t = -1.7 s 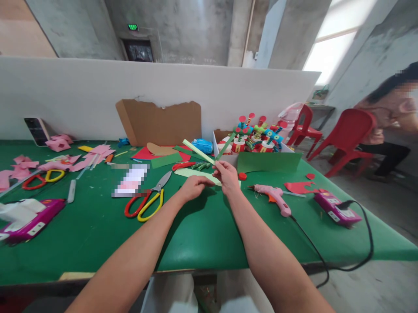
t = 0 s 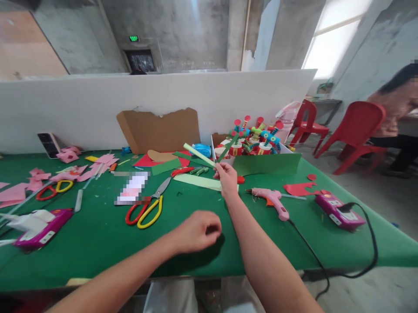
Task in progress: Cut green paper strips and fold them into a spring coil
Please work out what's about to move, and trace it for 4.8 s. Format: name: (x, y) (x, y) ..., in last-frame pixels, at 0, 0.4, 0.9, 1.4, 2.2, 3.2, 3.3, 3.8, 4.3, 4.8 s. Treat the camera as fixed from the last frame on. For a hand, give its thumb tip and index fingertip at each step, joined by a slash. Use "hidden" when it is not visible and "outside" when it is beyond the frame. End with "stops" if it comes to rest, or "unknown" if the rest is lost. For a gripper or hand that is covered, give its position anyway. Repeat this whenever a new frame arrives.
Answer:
light and dark green paper strips folded into a coil: (216, 164) (204, 171) (205, 175) (203, 176) (201, 176) (202, 175) (203, 175) stops
left hand: (217, 233)/(219, 238) (197, 185)/(201, 186) (205, 172)/(203, 178) (198, 171)/(201, 175) (204, 174)/(201, 181) (202, 172)/(202, 177) (202, 172)/(202, 177) (204, 173)/(205, 175) (205, 174)/(204, 178) (203, 175)/(203, 178)
right hand: (216, 162)/(216, 166) (204, 170)/(206, 174) (204, 172)/(206, 177) (203, 172)/(204, 174) (202, 173)/(203, 176) (201, 172)/(203, 174) (201, 172)/(203, 175) (203, 170)/(206, 172) stops

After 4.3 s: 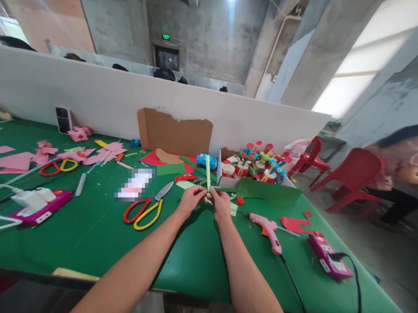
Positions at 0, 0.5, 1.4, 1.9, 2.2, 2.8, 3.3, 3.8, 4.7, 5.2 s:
light and dark green paper strips folded into a coil: (209, 190) (209, 189) (216, 187) (217, 187) (218, 187) (218, 189) (206, 189) stops
left hand: (209, 190)/(207, 193) (207, 190)/(206, 193) (202, 184)/(201, 187) (187, 175)/(185, 180) (207, 194)/(200, 200) (213, 200)/(209, 199) (209, 191)/(205, 192) (207, 189)/(204, 191) (207, 191)/(207, 192) (207, 189)/(202, 195)
right hand: (208, 186)/(210, 188) (208, 186)/(210, 188) (216, 185)/(216, 187) (217, 184)/(218, 189) (218, 184)/(219, 190) (218, 184)/(219, 186) (207, 186)/(206, 189) (207, 189)/(208, 191) (209, 186)/(208, 188) (208, 185)/(206, 189)

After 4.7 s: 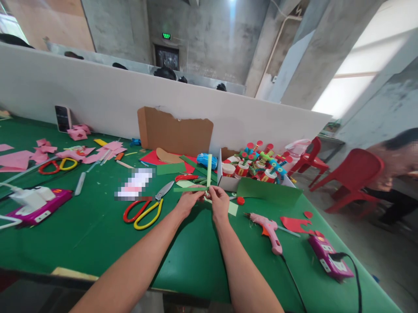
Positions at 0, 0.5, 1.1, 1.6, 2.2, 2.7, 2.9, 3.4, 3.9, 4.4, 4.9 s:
right hand: (210, 186)/(209, 187) (209, 185)/(207, 188) (206, 188)/(207, 190) (202, 192)/(205, 192) (205, 188)/(206, 189) (205, 187)/(205, 190) (212, 184)/(212, 188) (242, 182)/(239, 183) (206, 188)/(207, 190) (206, 188)/(207, 189) (208, 186)/(208, 186)

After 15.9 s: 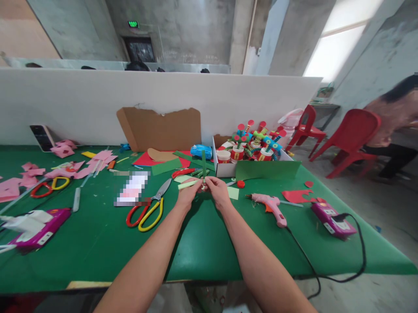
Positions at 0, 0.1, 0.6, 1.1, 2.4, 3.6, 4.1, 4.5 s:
right hand: (204, 177)/(203, 179) (204, 177)/(204, 179) (203, 178)/(203, 180) (204, 178)/(206, 175) (211, 173)/(213, 175) (205, 178)/(204, 178) stops

